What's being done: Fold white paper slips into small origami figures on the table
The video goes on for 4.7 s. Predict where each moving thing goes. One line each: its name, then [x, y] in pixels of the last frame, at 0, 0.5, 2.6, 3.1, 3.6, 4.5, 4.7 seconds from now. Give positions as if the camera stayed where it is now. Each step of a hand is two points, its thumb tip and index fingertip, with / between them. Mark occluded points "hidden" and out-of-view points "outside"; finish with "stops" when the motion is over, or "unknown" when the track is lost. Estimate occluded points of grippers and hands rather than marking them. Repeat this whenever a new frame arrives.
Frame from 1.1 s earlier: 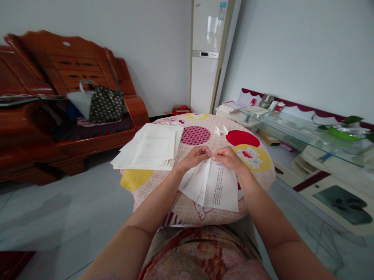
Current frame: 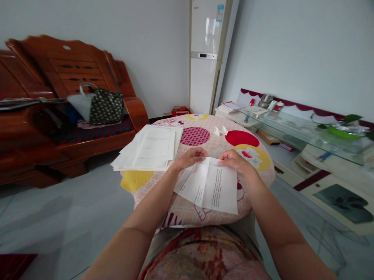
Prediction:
white printed paper slip: [221, 187] [224, 172] [223, 174] [222, 173] [222, 174] [225, 165] [225, 165]
white paper slip with sparse print: [192, 184] [196, 175] [197, 175] [197, 176] [196, 176] [202, 168] [202, 168]
left hand: [207, 159]/[206, 158] [198, 158]/[201, 154] unknown
right hand: [218, 165]/[220, 165] [225, 156]/[228, 158] [228, 157]/[227, 158] unknown

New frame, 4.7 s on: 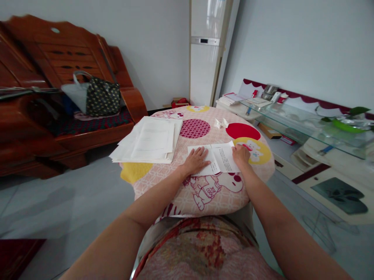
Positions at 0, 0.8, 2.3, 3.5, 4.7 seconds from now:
white printed paper slip: [225, 158] [225, 158] [229, 159] [236, 158] [230, 153]
white paper slip with sparse print: [202, 161] hidden [202, 161] [202, 160] [191, 135]
right hand: [234, 147]/[235, 150] [235, 149]/[234, 150] [239, 155]/[241, 158] [247, 156]/[247, 159] [241, 148]/[245, 155]

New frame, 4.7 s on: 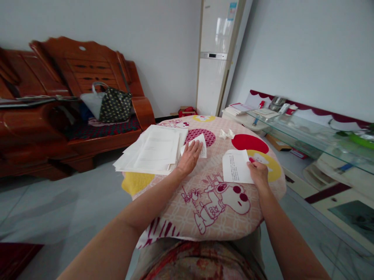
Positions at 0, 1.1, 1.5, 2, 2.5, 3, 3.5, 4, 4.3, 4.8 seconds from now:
white printed paper slip: [237, 167] [236, 168] [228, 161] [216, 171] [213, 167] stops
white paper slip with sparse print: [196, 147] [187, 142] stops
left hand: [196, 154]/[203, 144] [187, 150]/[191, 143] [201, 171]/[207, 148] [204, 172]/[215, 168] [206, 173]/[207, 173] [200, 164]/[198, 152] [198, 164]/[196, 149] stops
right hand: [248, 163]/[253, 170] [246, 164]/[250, 171] [236, 157]/[242, 164] [227, 164]/[227, 162] [222, 176]/[222, 179] [219, 166]/[219, 167] stops

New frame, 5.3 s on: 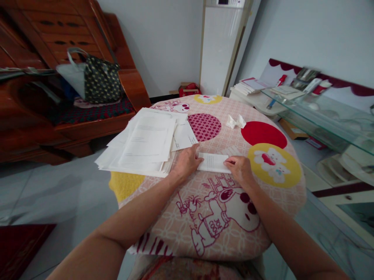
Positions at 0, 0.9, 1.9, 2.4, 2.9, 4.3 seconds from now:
left hand: [200, 159]/[199, 145] [212, 169]/[218, 162] [211, 170]/[217, 163] [211, 170]/[217, 161] [211, 170]/[217, 161] [201, 172]/[208, 162]
right hand: [225, 163]/[224, 166] [226, 162]/[224, 163] [219, 174]/[218, 175] [230, 174]/[232, 175] [231, 171]/[232, 172] [208, 175]/[206, 174]

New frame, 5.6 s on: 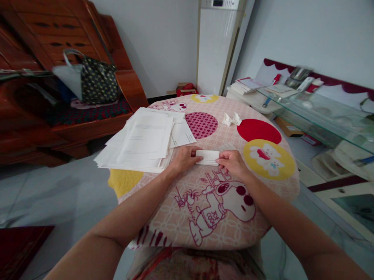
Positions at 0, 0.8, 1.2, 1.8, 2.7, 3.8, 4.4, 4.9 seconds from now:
left hand: [200, 158]/[202, 154] [199, 155]/[199, 145] [199, 155]/[198, 145] [200, 156]/[207, 151] [207, 163]/[212, 155] [204, 162]/[210, 154] [202, 158]/[210, 148] [206, 161]/[214, 155]
right hand: [217, 161]/[217, 163] [217, 160]/[215, 159] [217, 160]/[215, 159] [217, 160]/[214, 160] [213, 163]/[215, 158] [216, 164]/[216, 160] [222, 156]/[218, 151] [220, 146]/[220, 153]

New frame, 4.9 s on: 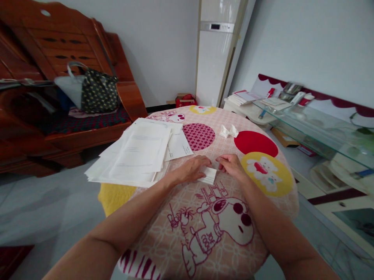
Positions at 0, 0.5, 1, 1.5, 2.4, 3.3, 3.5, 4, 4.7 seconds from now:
white printed paper slip: [208, 175] [211, 166] stops
left hand: [203, 174]/[211, 169] [208, 167]/[208, 171] [200, 169]/[206, 174] [197, 173]/[206, 178] [203, 171]/[205, 174] [203, 167]/[202, 168] stops
right hand: [218, 159]/[218, 166] [215, 158]/[217, 163] [218, 164]/[220, 164] [221, 168]/[220, 163] [215, 179]/[213, 180] [215, 180]/[213, 179] [215, 180]/[213, 179] [215, 179]/[213, 179] [215, 177]/[207, 169]

